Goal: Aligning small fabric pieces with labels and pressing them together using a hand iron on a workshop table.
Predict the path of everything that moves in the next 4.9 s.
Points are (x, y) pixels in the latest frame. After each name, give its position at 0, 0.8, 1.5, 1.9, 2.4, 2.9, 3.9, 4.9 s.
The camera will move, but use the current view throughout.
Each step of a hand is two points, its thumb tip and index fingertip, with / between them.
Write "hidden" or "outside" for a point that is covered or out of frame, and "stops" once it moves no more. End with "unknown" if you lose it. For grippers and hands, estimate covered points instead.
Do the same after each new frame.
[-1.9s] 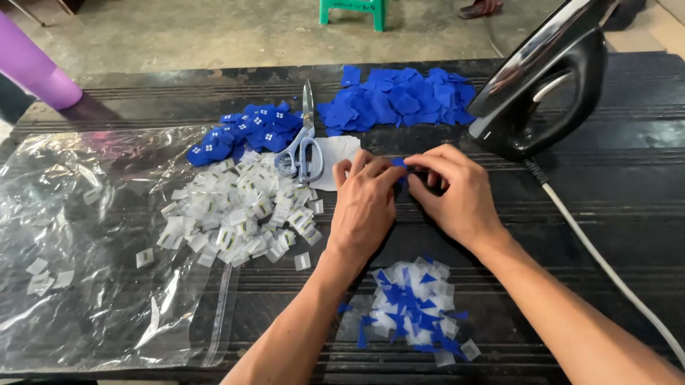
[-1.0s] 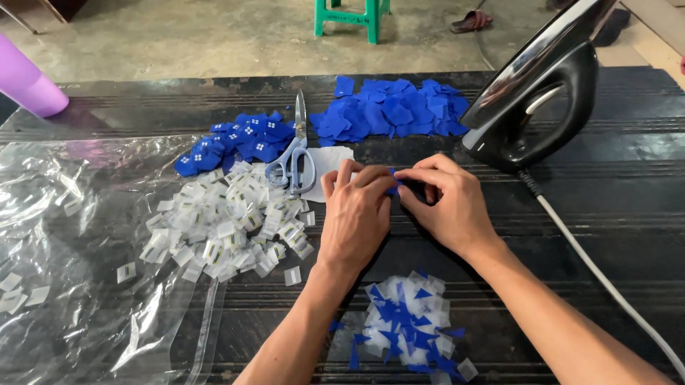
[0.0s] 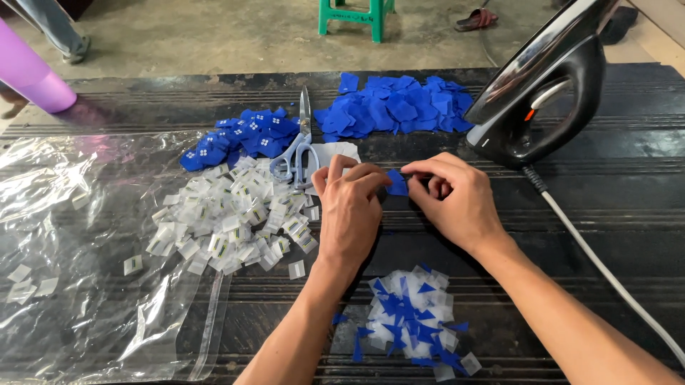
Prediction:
left hand: (369, 188)/(391, 189) (369, 192)/(392, 203) (364, 188)/(387, 202) (332, 179)/(348, 171) (264, 214)/(270, 198) (270, 207)/(275, 198) (268, 237)/(283, 199) (259, 173)/(263, 170)
right hand: (410, 182)/(405, 170) (400, 196)/(404, 183) (408, 187)/(407, 177) (416, 180)/(408, 178) stops

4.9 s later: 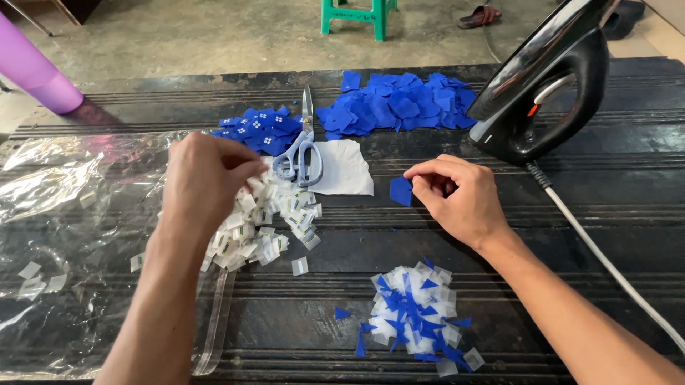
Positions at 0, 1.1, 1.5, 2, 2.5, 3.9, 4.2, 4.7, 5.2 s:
small translucent transfer label: hidden (396, 162) (405, 176) (403, 177) (401, 173) (399, 183) stops
left hand: (262, 170)/(266, 168) (393, 168)/(401, 149) (399, 170)/(407, 160) (397, 171)/(393, 160) (388, 172)/(391, 162) (396, 198)/(393, 192) stops
right hand: (418, 180)/(409, 179) (409, 169)/(411, 162) (407, 173)/(409, 164) (402, 186)/(409, 172) (406, 178)/(411, 169) (403, 186)/(400, 169) (402, 182)/(400, 168) (409, 175)/(404, 164) (405, 184)/(402, 170)

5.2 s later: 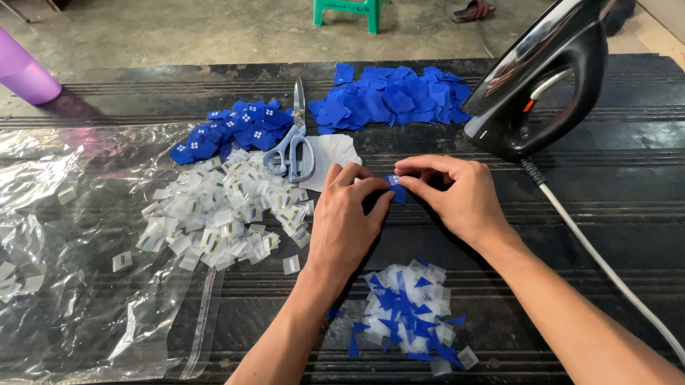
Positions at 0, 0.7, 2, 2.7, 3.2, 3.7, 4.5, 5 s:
black clothes iron: (534, 81) (534, 81) (534, 81) (534, 81) (534, 81) (540, 71) (522, 178) (515, 181)
white pressing sheet: (329, 156) (334, 155) (413, 182) (406, 186) stops
left hand: (392, 194)/(387, 189) (350, 204)/(353, 176) (400, 196)/(379, 165) (398, 199)/(385, 179) (398, 198)/(385, 177) (399, 196)/(386, 176) (403, 203)/(386, 174) (403, 203)/(386, 176)
right hand: (399, 180)/(397, 165) (418, 163)/(410, 154) (428, 161)/(431, 147) (412, 176)/(414, 172) (484, 129)/(484, 124) (571, 78)/(576, 93) (464, 132)/(505, 139) (456, 140)/(497, 140)

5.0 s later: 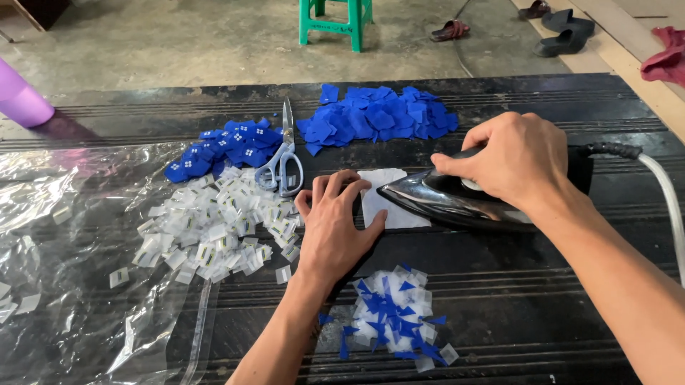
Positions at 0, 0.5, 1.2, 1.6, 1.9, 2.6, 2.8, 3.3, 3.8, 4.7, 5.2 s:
black clothes iron: (484, 191) (482, 190) (481, 192) (479, 156) (488, 93) (493, 101) stops
white pressing sheet: (391, 201) (390, 201) (390, 201) (392, 199) (392, 199) (393, 198) (392, 199) (390, 184) (387, 167) (319, 168) (319, 168)
left hand: (385, 213)/(369, 189) (385, 213)/(369, 189) (385, 213)/(369, 190) (384, 215)/(368, 191) (384, 214)/(368, 191) (389, 218)/(378, 181) (378, 239)/(386, 199) (373, 204)/(375, 198) (363, 185)/(365, 179) (351, 188)/(337, 186) (367, 189)/(352, 182)
right hand: (430, 156)/(467, 154) (431, 155)/(465, 153) (429, 159)/(466, 160) (467, 104)/(486, 118) (541, 53)/(525, 90) (551, 88)/(534, 110) (578, 107)/(570, 117) (446, 170)/(440, 190) (384, 199)/(385, 201) (387, 196)/(388, 198) (382, 193)/(385, 188)

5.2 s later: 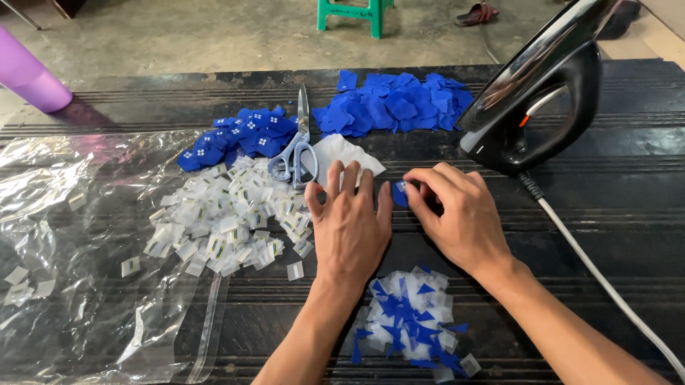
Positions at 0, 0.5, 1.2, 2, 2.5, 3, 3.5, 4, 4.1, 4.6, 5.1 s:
small translucent transfer label: (402, 187) (404, 185) (405, 184) (403, 181) (402, 182) (418, 171) (414, 273) hidden hidden hidden hidden
left hand: (387, 185)/(371, 176) (393, 203)/(390, 186) (397, 192)/(397, 166) (399, 192)/(396, 166) (398, 193)/(395, 163) (394, 190)/(393, 163) (390, 186)/(388, 164) (388, 186)/(384, 165) (387, 186)/(382, 167) (389, 186)/(378, 157) (283, 132)/(257, 117)
right hand: (403, 189)/(406, 183) (397, 196)/(406, 179) (406, 193)/(405, 176) (405, 194)/(405, 182) (406, 188)/(406, 183) (419, 171)/(418, 167) (419, 271)/(413, 269) (409, 260)/(404, 253) (409, 199)/(404, 190) (401, 196)/(402, 164) (403, 183)/(402, 168)

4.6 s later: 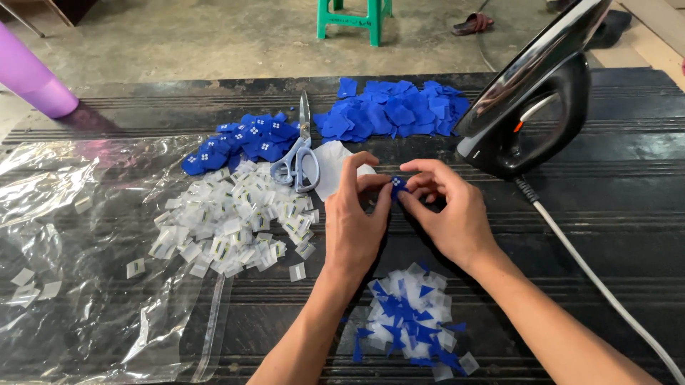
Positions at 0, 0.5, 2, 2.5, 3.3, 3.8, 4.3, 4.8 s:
left hand: (390, 189)/(379, 161) (286, 136)/(261, 122) (372, 193)/(373, 179) (373, 196)/(372, 180) (370, 196)/(371, 182) (370, 196)/(371, 183) (370, 195)/(371, 185) (375, 201)/(392, 177)
right hand: (401, 198)/(401, 167) (402, 186)/(402, 171) (377, 156)/(381, 139) (372, 155)/(374, 139) (380, 151)/(381, 141) (377, 151)/(374, 148) (377, 152)/(370, 141) (401, 193)/(396, 189)

